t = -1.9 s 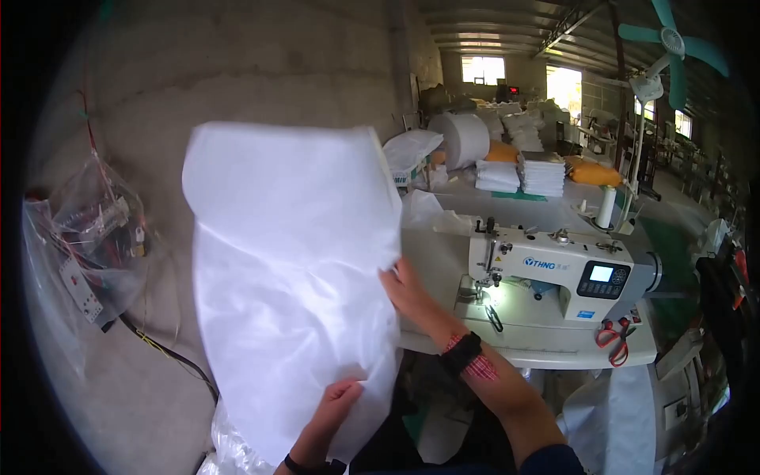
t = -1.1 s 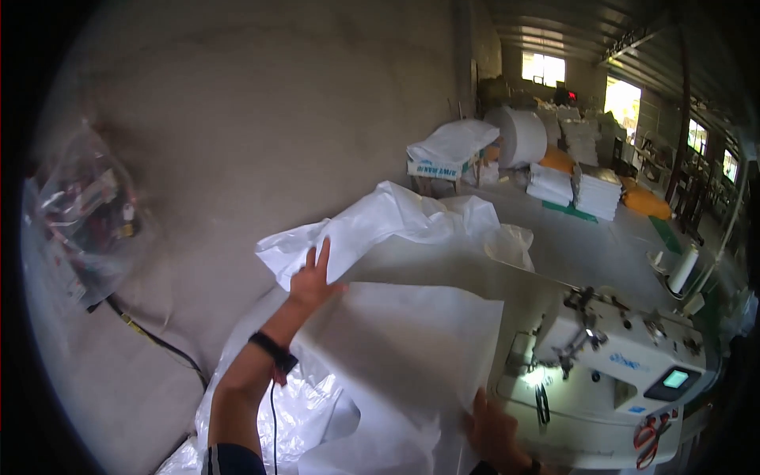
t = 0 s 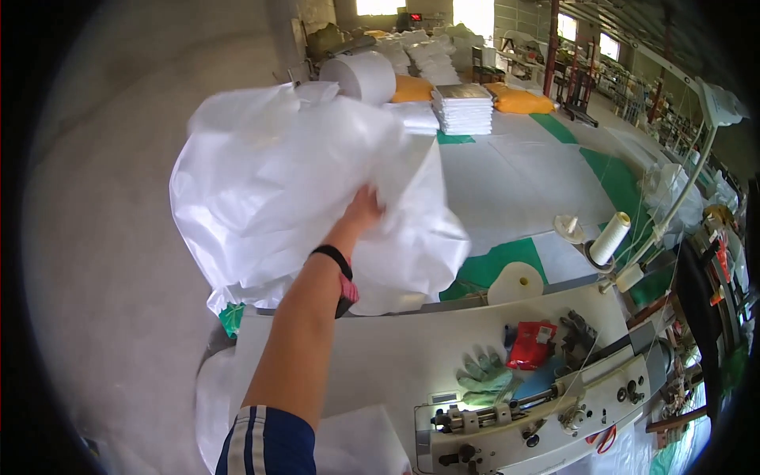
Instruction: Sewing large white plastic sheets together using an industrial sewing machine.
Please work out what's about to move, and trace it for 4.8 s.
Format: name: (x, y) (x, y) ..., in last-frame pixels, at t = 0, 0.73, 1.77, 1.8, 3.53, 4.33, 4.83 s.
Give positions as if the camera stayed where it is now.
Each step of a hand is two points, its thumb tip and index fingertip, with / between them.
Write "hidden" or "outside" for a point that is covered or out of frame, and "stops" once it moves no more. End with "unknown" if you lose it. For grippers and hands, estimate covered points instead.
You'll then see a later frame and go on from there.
white woven sheet: (350, 445) (361, 454) outside outside outside outside outside
crumpled white sheet: (315, 196) (407, 238) stops
left hand: (414, 215)/(413, 189) (368, 392)/(361, 368) outside outside (269, 386)/(266, 379) outside outside
right hand: outside/(422, 474) outside outside outside outside outside outside

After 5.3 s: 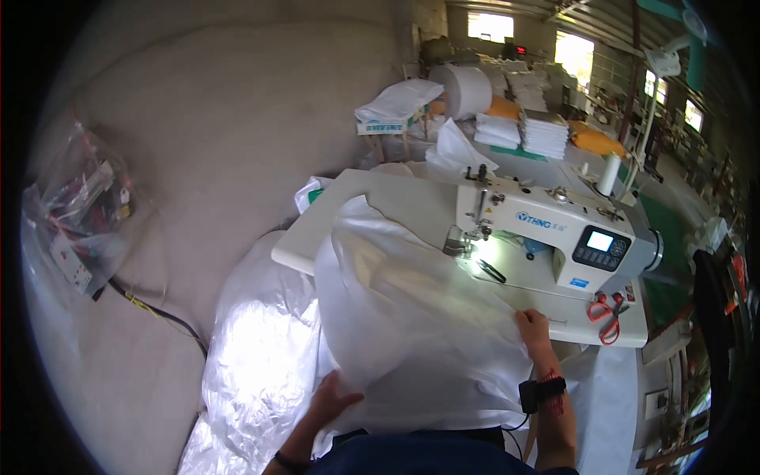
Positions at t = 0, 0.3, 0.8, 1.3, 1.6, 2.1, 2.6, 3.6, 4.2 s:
white woven sheet: (416, 327) (390, 324) (371, 324) (407, 330) (396, 330) (385, 333) (393, 331) (378, 325) (415, 293)
clear plastic sheet: hidden hidden hidden hidden hidden (253, 328) (253, 328) (246, 289) (275, 278)
left hand: (359, 397)/(336, 372) (261, 328)/(262, 331) (273, 258)/(266, 249) (402, 258)/(396, 242) (397, 263)/(388, 246) (334, 327)/(331, 328) (322, 318)/(315, 314) (235, 238)/(241, 241) (362, 349)/(363, 345)
right hand: (519, 313)/(519, 317) (531, 318)/(534, 320) (525, 377)/(524, 384) (545, 388)/(549, 390) (420, 271)/(419, 263) (391, 243)/(398, 225) (402, 241)/(405, 223) (396, 240)/(400, 223) (353, 223)/(321, 227)

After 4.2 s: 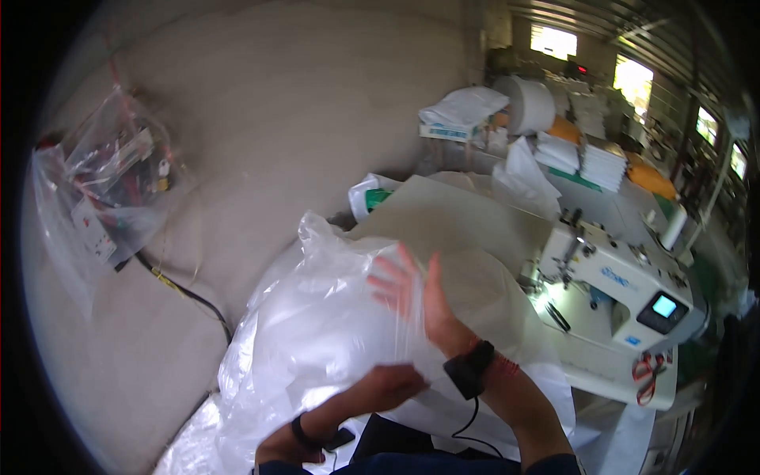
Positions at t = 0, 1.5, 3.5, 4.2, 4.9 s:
clear plastic sheet: (344, 315) (504, 376) (466, 391) (506, 369) (499, 383)
left hand: (420, 389)/(421, 385) (465, 356)/(465, 357) (213, 235)/(216, 233) (449, 224)/(458, 229) (427, 320)/(406, 307)
right hand: (436, 254)/(394, 248) (579, 370)/(570, 372) (624, 443)/(623, 444) outside (564, 402)/(579, 376)

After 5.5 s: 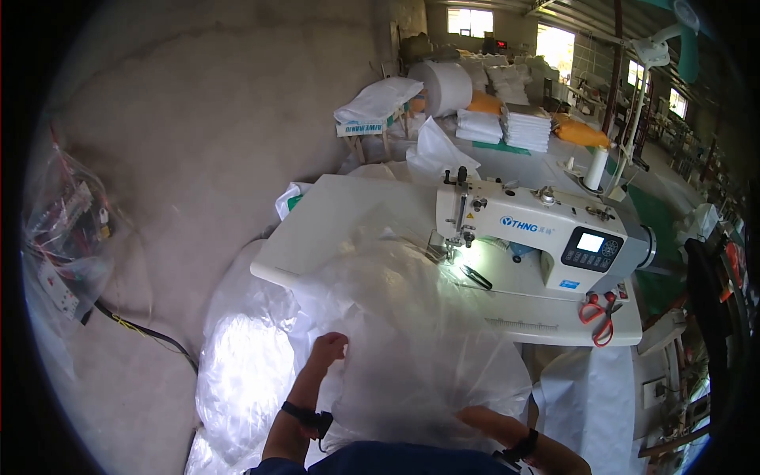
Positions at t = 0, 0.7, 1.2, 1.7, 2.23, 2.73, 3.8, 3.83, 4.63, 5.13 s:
white woven sheet: (404, 350) (404, 350) (398, 345) (392, 333) (386, 321) (396, 348) (417, 343) (416, 342) (418, 327) (418, 321)
clear plastic sheet: (410, 350) (386, 350) (394, 348) (387, 343) (380, 339) (388, 364) (406, 353) (406, 353) (405, 348) (407, 345)
left hand: (343, 338)/(344, 339) (288, 352)/(287, 354) (348, 281)/(337, 266) unknown
right hand: (461, 429)/(451, 420) (464, 345)/(459, 325) (463, 337)/(456, 321) (437, 328)/(437, 321) (397, 309)/(411, 281) (389, 327)/(405, 294) (444, 296)/(451, 274) (445, 295)/(452, 274) (442, 292)/(447, 282) (438, 286)/(444, 276)

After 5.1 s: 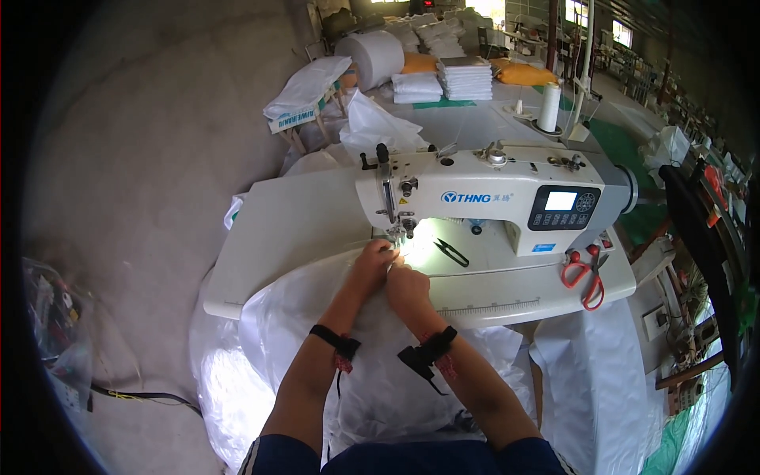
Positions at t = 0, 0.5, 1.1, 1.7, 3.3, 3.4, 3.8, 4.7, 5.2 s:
white woven sheet: (368, 344) (367, 353) (360, 360) (358, 335) (344, 344) (344, 344) (341, 338) (342, 311) (339, 299)
clear plastic sheet: (378, 350) (374, 359) (367, 366) (365, 340) (357, 350) (357, 351) (348, 344) (349, 323) (353, 310)
left hand: (396, 261)/(400, 252) (380, 265)/(387, 259) (359, 308)/(354, 291) (359, 270)/(355, 253) (440, 399)/(438, 405) (443, 402)/(440, 408) (420, 408)/(418, 402) (322, 319)/(310, 296) (310, 361)/(298, 342)
right hand: (395, 280)/(399, 266) (402, 286)/(406, 278) (411, 323)/(413, 306) (398, 283)/(403, 270) (447, 379)/(438, 375) (446, 379)/(437, 374) (442, 389)/(446, 358) (398, 327)/(396, 304) (406, 277)/(404, 269)

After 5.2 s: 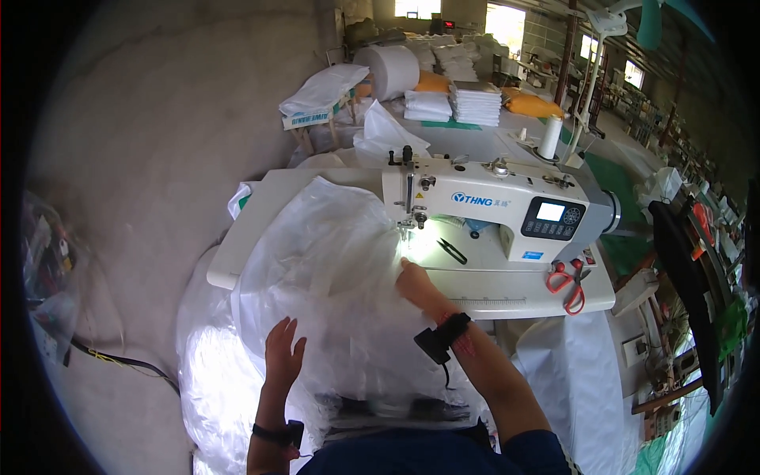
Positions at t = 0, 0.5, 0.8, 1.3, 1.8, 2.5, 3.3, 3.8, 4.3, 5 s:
white woven sheet: (332, 291) (337, 309) (338, 309) (279, 308) (259, 308) (288, 313) (289, 304) (292, 291) (283, 264) (283, 266)
clear plastic sheet: (344, 303) (351, 319) (351, 319) (296, 308) (265, 291) (294, 302) (295, 298) (298, 291) (301, 271) (301, 266)
left hand: (304, 341)/(294, 322) (314, 427)/(292, 406) (325, 359)/(305, 338) (164, 227)/(184, 215) (296, 290)/(288, 262) (283, 329)/(265, 316) (385, 394)/(376, 389) (380, 399)/(374, 386) (303, 310)/(291, 289) (239, 275)/(229, 265)
right hand: (397, 276)/(395, 269) (464, 365)/(465, 368) (507, 399)/(504, 398) (446, 397)/(443, 402) (337, 402)/(332, 402) (377, 368)/(369, 371) (386, 344)/(394, 318) (390, 330)/(397, 305) (389, 295)/(392, 287) (389, 338)/(390, 339)

